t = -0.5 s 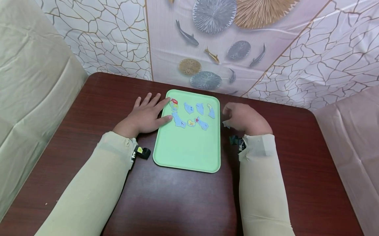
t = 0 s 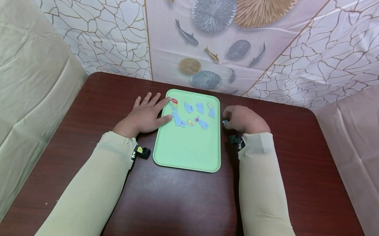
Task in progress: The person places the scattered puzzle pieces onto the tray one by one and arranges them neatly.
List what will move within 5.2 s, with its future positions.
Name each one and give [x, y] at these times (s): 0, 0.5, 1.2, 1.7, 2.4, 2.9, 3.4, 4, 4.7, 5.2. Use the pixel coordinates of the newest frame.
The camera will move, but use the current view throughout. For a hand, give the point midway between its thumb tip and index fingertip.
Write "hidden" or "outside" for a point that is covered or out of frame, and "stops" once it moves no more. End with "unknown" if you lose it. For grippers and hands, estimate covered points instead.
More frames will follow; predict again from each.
small blue puzzle piece: [226, 123] [225, 123] [225, 124] [223, 124] [223, 123] [222, 120] [215, 119] stops
right hand: [228, 124] [230, 125] [230, 126] [231, 127] [232, 126] [228, 123] [220, 122] [216, 123] stops

